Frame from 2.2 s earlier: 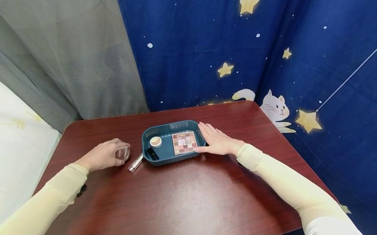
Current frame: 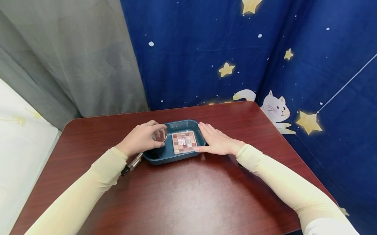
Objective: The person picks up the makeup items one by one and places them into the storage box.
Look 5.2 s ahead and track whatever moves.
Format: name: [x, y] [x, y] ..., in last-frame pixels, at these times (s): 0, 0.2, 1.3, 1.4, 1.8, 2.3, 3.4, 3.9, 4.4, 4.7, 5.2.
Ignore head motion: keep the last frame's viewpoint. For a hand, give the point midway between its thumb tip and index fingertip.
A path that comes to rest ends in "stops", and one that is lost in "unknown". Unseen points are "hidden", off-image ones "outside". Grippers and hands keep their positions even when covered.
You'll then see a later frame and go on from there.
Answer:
round mirrored compact: [160, 134] [166, 138] [167, 150] stops
left hand: [162, 137] [167, 141] [167, 151] [168, 151] [166, 152] [167, 151] [163, 140] [154, 137] [140, 140] [136, 148] [137, 158]

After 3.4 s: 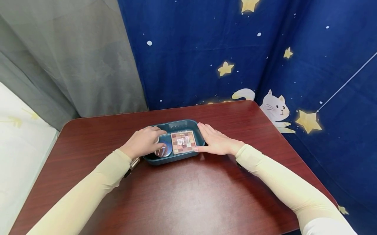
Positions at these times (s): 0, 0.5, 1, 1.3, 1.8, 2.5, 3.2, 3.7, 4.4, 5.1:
silver and clear lipstick tube: [135, 163] [135, 163] [136, 161] [136, 159] [137, 157] [136, 155] [133, 151] [134, 145] [147, 138] [166, 133]
left hand: [162, 140] [152, 137] [138, 140] [135, 148] [136, 158] [132, 157] [129, 152] [130, 146] [144, 140] [164, 136]

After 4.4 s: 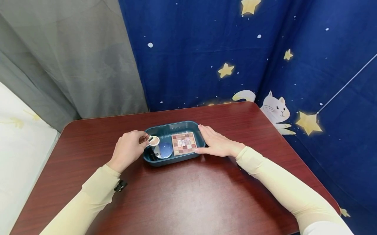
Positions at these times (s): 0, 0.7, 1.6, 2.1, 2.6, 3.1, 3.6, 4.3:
silver and clear lipstick tube: [147, 140] [167, 135] [175, 150] [177, 154] stops
left hand: [145, 141] [165, 137] [172, 153] [173, 154] stops

